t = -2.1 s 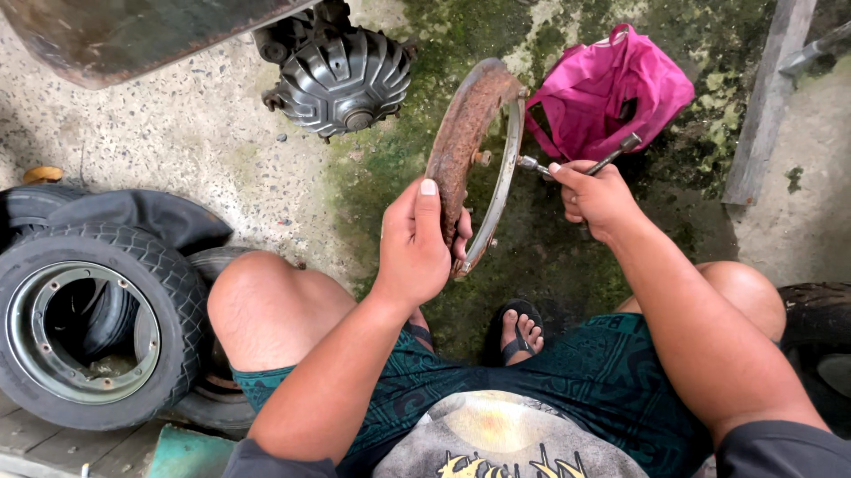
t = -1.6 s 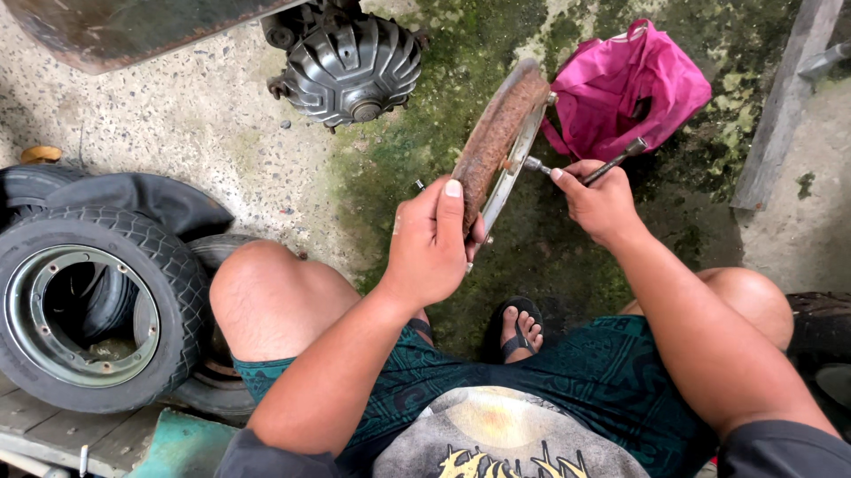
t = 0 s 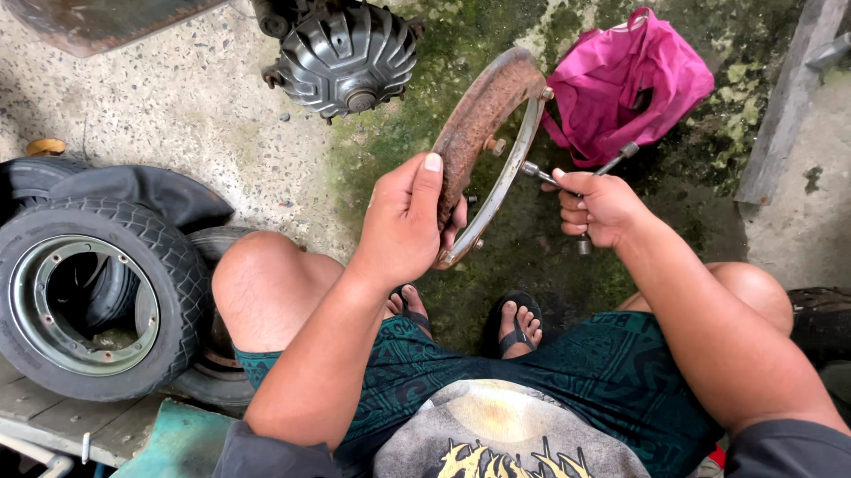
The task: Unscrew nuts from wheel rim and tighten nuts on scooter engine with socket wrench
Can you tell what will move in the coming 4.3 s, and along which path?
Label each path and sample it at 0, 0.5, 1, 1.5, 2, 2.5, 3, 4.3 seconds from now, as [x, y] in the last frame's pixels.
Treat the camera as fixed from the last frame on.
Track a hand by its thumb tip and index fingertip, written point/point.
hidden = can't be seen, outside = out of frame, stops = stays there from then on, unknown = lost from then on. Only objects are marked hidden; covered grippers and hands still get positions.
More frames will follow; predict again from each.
rusty wheel rim half: [488, 157] [465, 154] [480, 165] [449, 163] [454, 155] [465, 158] [440, 155] [423, 179]
large Y-shaped socket wrench: [582, 187] [599, 184] [585, 187] [566, 183] [590, 178] [583, 178] [583, 176] [563, 193]
left hand: [431, 157]/[458, 201] [397, 147]/[428, 191] [415, 160]/[446, 207] [373, 143]/[413, 187] [377, 145]/[414, 194] [393, 157]/[425, 204] [368, 142]/[407, 197] [349, 156]/[390, 199]
right hand: [554, 176]/[542, 188] [570, 181]/[564, 183] [560, 174]/[549, 188] [553, 189]/[550, 176] [560, 168]/[552, 182] [556, 164]/[543, 177] [557, 175]/[555, 166] [536, 199]/[534, 181]

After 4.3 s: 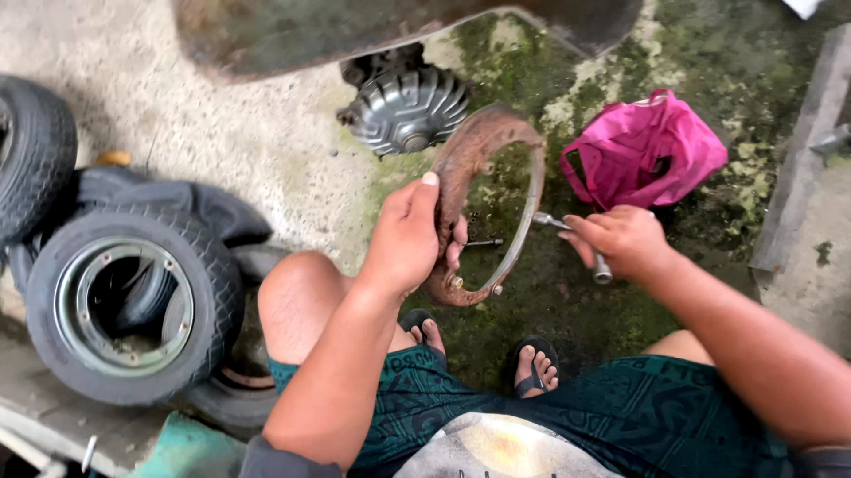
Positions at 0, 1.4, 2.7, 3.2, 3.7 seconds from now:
rusty wheel rim half: [485, 204] [303, 193] [426, 214] [438, 206] [449, 207]
large Y-shaped socket wrench: [594, 235] [455, 117] [546, 174] [565, 164] [570, 167]
left hand: [423, 180]/[455, 219] [249, 188]/[293, 235] [373, 223]/[399, 261] [392, 236]/[415, 272] [411, 271]/[426, 301]
right hand: [569, 239]/[567, 223] [427, 125]/[435, 152] [516, 167]/[529, 191] [537, 148]/[555, 174] [537, 159]/[539, 178]

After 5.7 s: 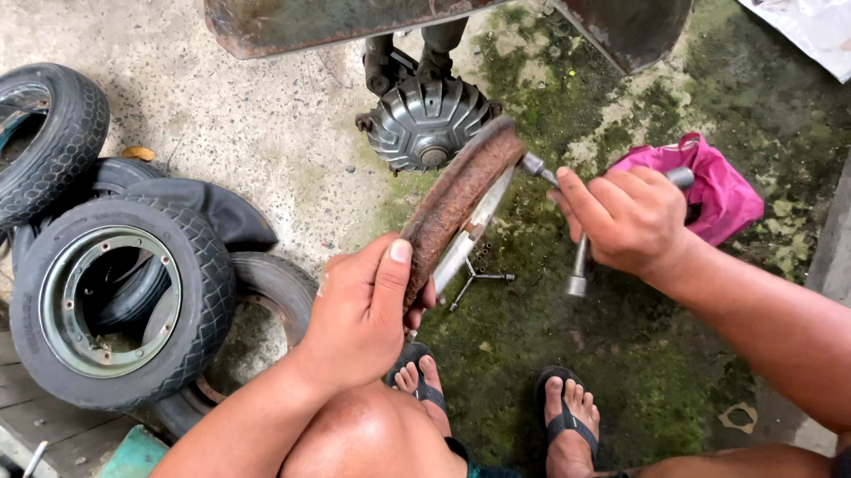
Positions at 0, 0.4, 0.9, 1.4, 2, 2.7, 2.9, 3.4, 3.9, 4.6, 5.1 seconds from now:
rusty wheel rim half: [460, 219] [458, 216] [459, 221] [462, 211] [456, 224] [448, 222] [430, 225] [393, 243] [385, 247] [396, 238] [395, 238]
large Y-shaped socket wrench: [594, 207] [608, 199] [599, 217] [610, 196] [595, 226] [584, 209] [596, 212] [535, 302] [537, 293] [533, 293] [530, 310]
left hand: [411, 249]/[428, 293] [404, 247]/[421, 297] [406, 246]/[420, 297] [405, 247]/[419, 297] [403, 244]/[417, 295] [403, 248]/[422, 294] [391, 232]/[413, 279] [355, 205]/[399, 243] [342, 208]/[381, 237] stops
right hand: [560, 190]/[568, 179] [577, 183]/[591, 209] [560, 203]/[568, 191] [571, 185]/[588, 209] [568, 218]/[569, 203] [553, 207]/[550, 202] [562, 203]/[566, 196] [489, 313]/[489, 307] [498, 307]/[489, 297] [498, 299]/[512, 313] [508, 315]/[500, 302]

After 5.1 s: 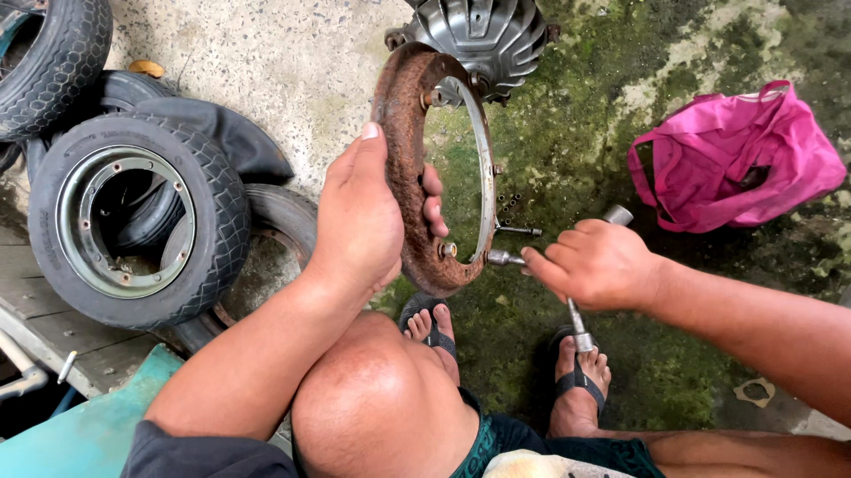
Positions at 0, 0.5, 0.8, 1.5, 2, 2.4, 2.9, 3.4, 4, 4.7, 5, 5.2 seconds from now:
rusty wheel rim half: [433, 169] [431, 172] [447, 177] [451, 187] [283, 183] [229, 215] [121, 249] [140, 254] stops
large Y-shaped socket wrench: [565, 266] [604, 195] [596, 184] [575, 209] [592, 221] [583, 215] [581, 220] [591, 201] [568, 217] stops
left hand: [373, 126]/[415, 167] [364, 133]/[406, 174] [385, 137]/[430, 195] [397, 139]/[425, 180] [266, 195]/[288, 212] [220, 252]/[228, 272] [195, 272]/[180, 261] [258, 220]/[223, 209] [387, 237]/[377, 222] [398, 238]/[388, 227] [399, 239]/[392, 231] [401, 223]/[392, 213]
right hand: [539, 268]/[533, 254] [563, 199]/[566, 211] [553, 190]/[561, 203] [560, 211]/[571, 227] [594, 234]/[616, 234] [583, 219]/[584, 227] [577, 220]/[587, 233] [586, 213]/[590, 217] [533, 210]/[530, 199] [526, 202]/[531, 195] [546, 116]/[553, 118] [562, 57]/[569, 48]

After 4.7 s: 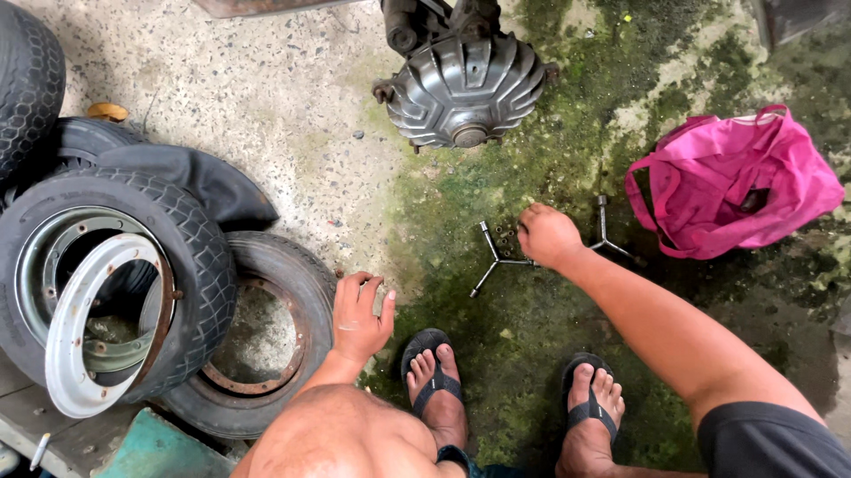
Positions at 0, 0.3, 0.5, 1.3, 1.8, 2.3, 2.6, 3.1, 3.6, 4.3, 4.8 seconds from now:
small metal nut: hidden hidden [558, 91] [549, 99] [551, 89] [550, 86] [550, 89] [548, 96] [548, 92] [547, 86] [550, 76]
left hand: [392, 292]/[380, 280] [393, 293]/[384, 284] [394, 279]/[383, 267] [416, 100]/[388, 71] [407, 102]/[382, 81] [405, 102]/[385, 86] [408, 104]/[385, 88] [408, 103]/[385, 86] [407, 104]/[384, 87] [408, 105]/[387, 90] [410, 102]/[383, 81]
right hand: [519, 233]/[523, 224] [538, 156]/[546, 159] [556, 105]/[563, 97] [547, 103]/[558, 94] [554, 99]/[561, 87] [546, 98]/[544, 114] [544, 99]/[542, 108] [564, 97]/[538, 101] [549, 90]/[554, 85] [561, 90]/[532, 104] [548, 183]/[550, 203]

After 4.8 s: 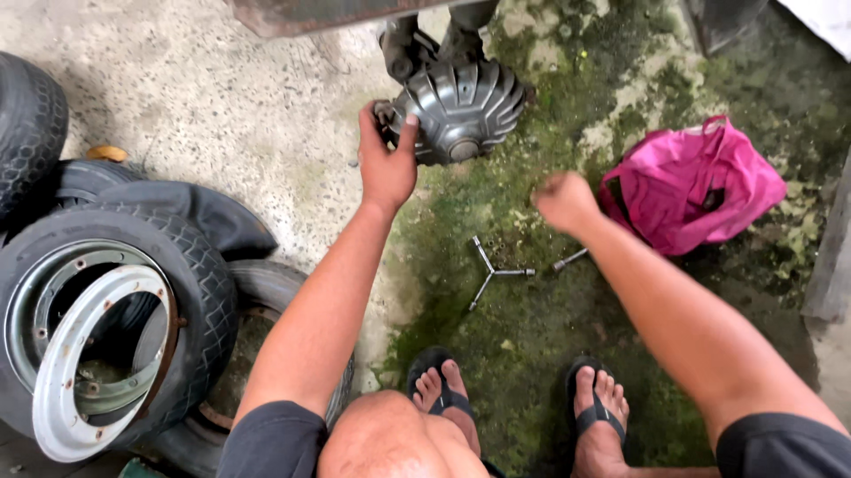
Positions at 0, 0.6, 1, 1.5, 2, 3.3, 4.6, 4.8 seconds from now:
small metal nut: hidden hidden hidden [501, 182] [467, 58] hidden hidden hidden
left hand: [411, 117]/[385, 101] [411, 116]/[387, 99] [410, 114]/[386, 99] [410, 115]/[385, 98] [409, 114]/[380, 98] [414, 112]/[384, 92] [419, 105]/[383, 77] [424, 107]/[380, 74]
right hand: [534, 189]/[537, 207] [504, 245]/[508, 242] [503, 248]/[506, 248] [494, 189]/[495, 179] [465, 77]/[463, 64] [477, 72]/[482, 61] [481, 48]/[496, 77] [482, 49]/[496, 72]

